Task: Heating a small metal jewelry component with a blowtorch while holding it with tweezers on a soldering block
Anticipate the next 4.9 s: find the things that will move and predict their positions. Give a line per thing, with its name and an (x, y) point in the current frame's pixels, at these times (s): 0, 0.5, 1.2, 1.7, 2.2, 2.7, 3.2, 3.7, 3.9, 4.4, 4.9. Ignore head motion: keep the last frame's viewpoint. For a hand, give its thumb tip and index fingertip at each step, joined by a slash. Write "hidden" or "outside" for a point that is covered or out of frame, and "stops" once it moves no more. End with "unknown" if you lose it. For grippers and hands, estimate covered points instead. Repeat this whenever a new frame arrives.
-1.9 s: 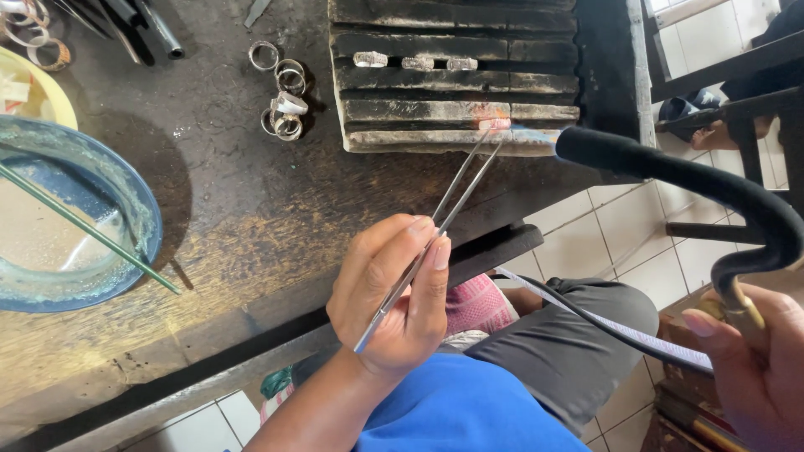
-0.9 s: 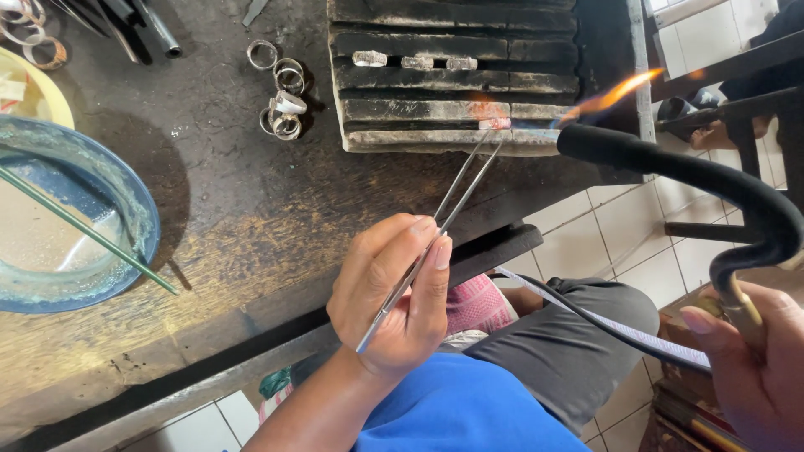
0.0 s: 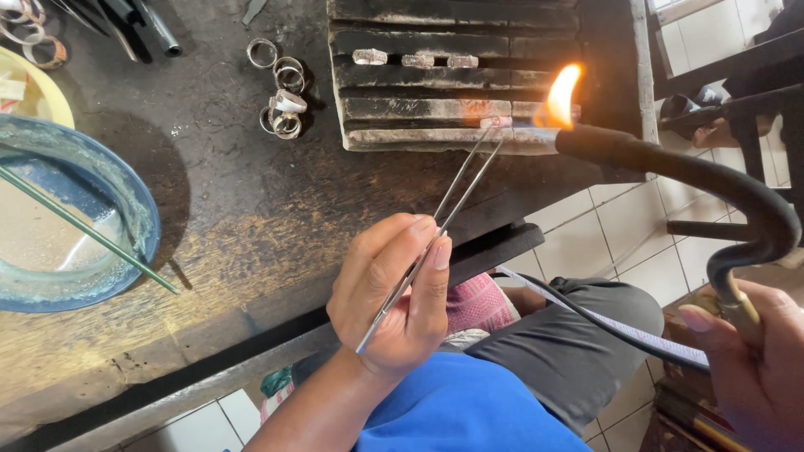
blowtorch with curved black neck and brass handle: (759, 203) (780, 192) (763, 205) (754, 208) (752, 208) (740, 208) (792, 185) (742, 199) (730, 197) stops
right hand: (696, 316)/(706, 296) (702, 311)/(707, 300) (699, 312)/(713, 294) (694, 312)/(707, 293) (694, 312)/(700, 295) (689, 312)/(688, 297) (734, 309)/(755, 290) (714, 313)/(739, 271) (708, 307)/(719, 286) (705, 306)/(718, 289) (697, 304)/(704, 295)

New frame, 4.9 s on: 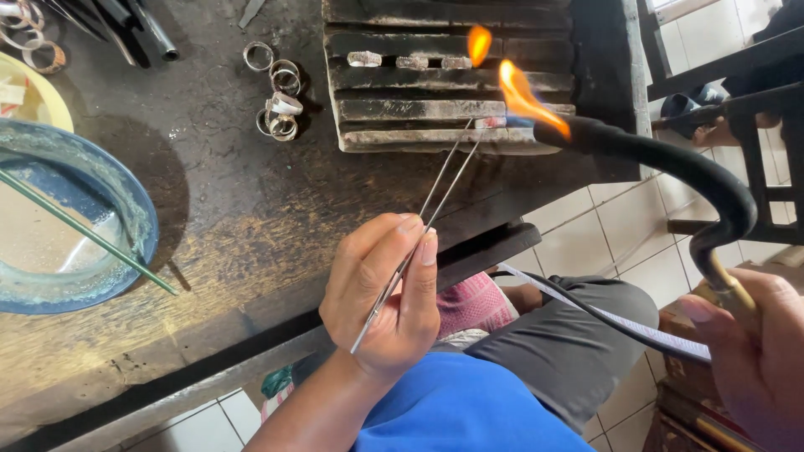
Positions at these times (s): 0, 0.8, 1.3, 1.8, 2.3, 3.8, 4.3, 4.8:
blowtorch with curved black neck and brass handle: (727, 198) (706, 198) (712, 209) (720, 202) (719, 199) (759, 205) (713, 221) (717, 216)
right hand: (692, 302)/(699, 293) (684, 302)/(695, 290) (683, 311)/(695, 302) (687, 311)/(690, 310) (682, 310)/(694, 295) (698, 319)/(704, 307) (690, 326)/(696, 308) (686, 322)/(696, 307)

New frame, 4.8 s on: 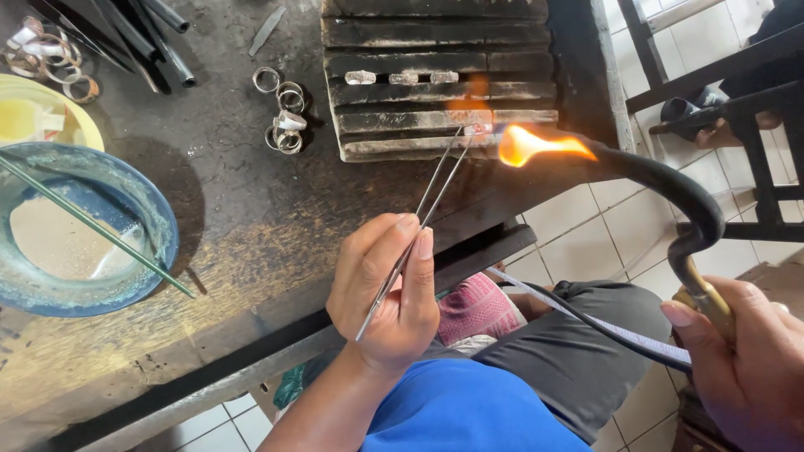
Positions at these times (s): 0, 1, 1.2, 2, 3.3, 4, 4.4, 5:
long metal tweezers: (413, 236) (415, 234) (414, 234) (414, 234) (391, 247) (392, 242) (394, 242) (400, 243)
blowtorch with curved black neck and brass handle: (700, 207) (706, 202) (715, 200) (721, 199) (670, 209) (671, 205) (679, 197) (659, 201)
left hand: (422, 239)/(414, 225) (423, 237)/(414, 225) (421, 238)/(413, 224) (421, 235)/(411, 224) (402, 252)/(388, 234) (406, 247)/(388, 232) (406, 246)/(389, 231) (411, 243)/(399, 229)
right hand: (677, 309)/(687, 296) (677, 304)/(685, 298) (677, 307)/(684, 305) (678, 303)/(687, 296) (634, 321)/(656, 330) (629, 314)/(665, 345) (632, 308)/(651, 310) (625, 310)/(655, 326)

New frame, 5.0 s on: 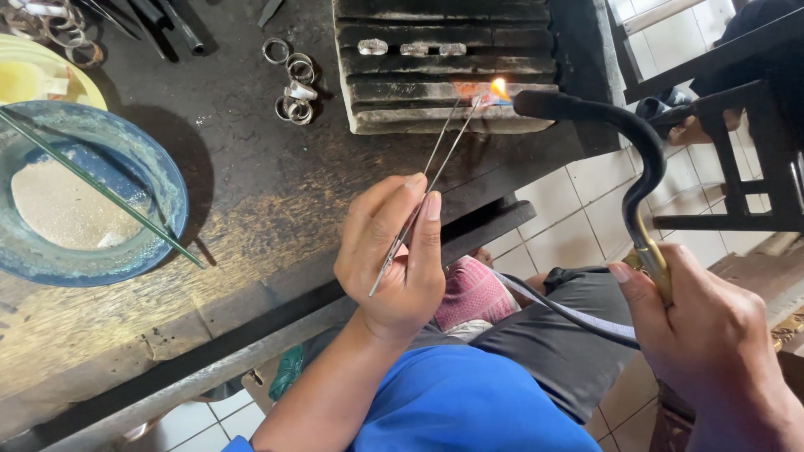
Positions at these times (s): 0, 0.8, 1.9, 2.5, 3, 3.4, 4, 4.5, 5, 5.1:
blowtorch with curved black neck and brass handle: (653, 169) (698, 168) (697, 160) (698, 160) (686, 171) (685, 168) (696, 167) (702, 164) (684, 162) (687, 161)
right hand: (624, 275)/(652, 288) (645, 268)/(651, 293) (655, 264)/(662, 261) (656, 266)/(660, 268) (657, 272)/(672, 257) (658, 273)/(668, 254) (661, 272)/(665, 260) (663, 270)/(666, 270) (659, 267)/(666, 265) (658, 265)/(666, 284)

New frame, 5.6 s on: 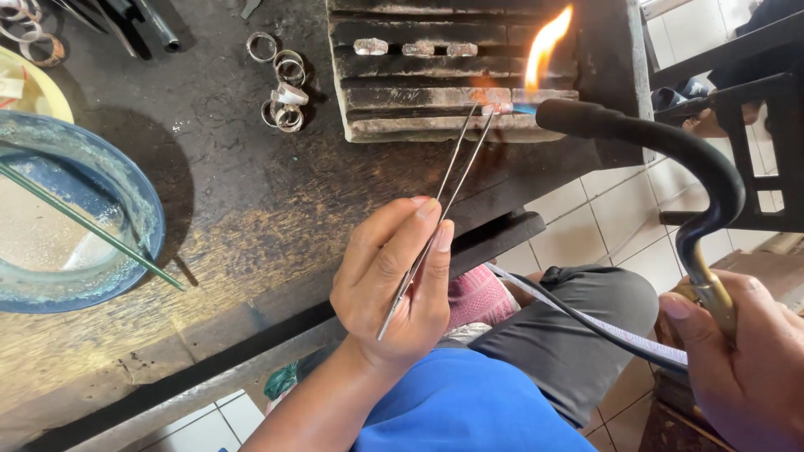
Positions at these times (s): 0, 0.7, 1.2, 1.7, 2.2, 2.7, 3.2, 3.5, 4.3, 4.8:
blowtorch with curved black neck and brass handle: (724, 183) (732, 181) (727, 180) (729, 180) (735, 179) (747, 188) (740, 183) (746, 179) (750, 195) (744, 184)
right hand: (677, 298)/(679, 311) (677, 296)/(681, 298) (672, 293)/(675, 308) (674, 291)/(674, 318) (679, 299)/(676, 319) (680, 302)/(690, 295) (673, 298)/(676, 298) (676, 297)/(682, 312) (685, 310)/(697, 302) (678, 299)/(687, 296)

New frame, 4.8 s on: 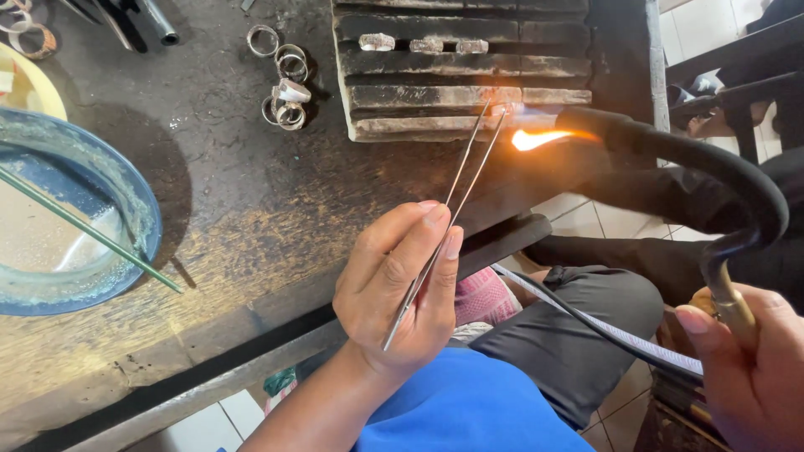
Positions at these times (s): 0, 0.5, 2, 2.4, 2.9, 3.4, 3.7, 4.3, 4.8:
long metal tweezers: (443, 227) (443, 228) (458, 232) stops
blowtorch with curved black neck and brass handle: (763, 192) (771, 190) (763, 188) (766, 187) (766, 187) (784, 180) (802, 186) (771, 197) (763, 198)
left hand: (453, 235)/(442, 217) (454, 234)/(441, 218) (462, 240)/(456, 224) (465, 239)/(458, 222) (465, 237)/(458, 220) (465, 239)/(455, 221) (462, 248)/(451, 231) stops
right hand: (689, 309)/(698, 306) (691, 310)/(700, 312) (675, 308)/(678, 301) (677, 307)/(677, 300) (677, 307)/(680, 295) (679, 302)/(683, 303) (698, 305)/(703, 310) (674, 311)/(677, 302) (672, 311)/(672, 302)

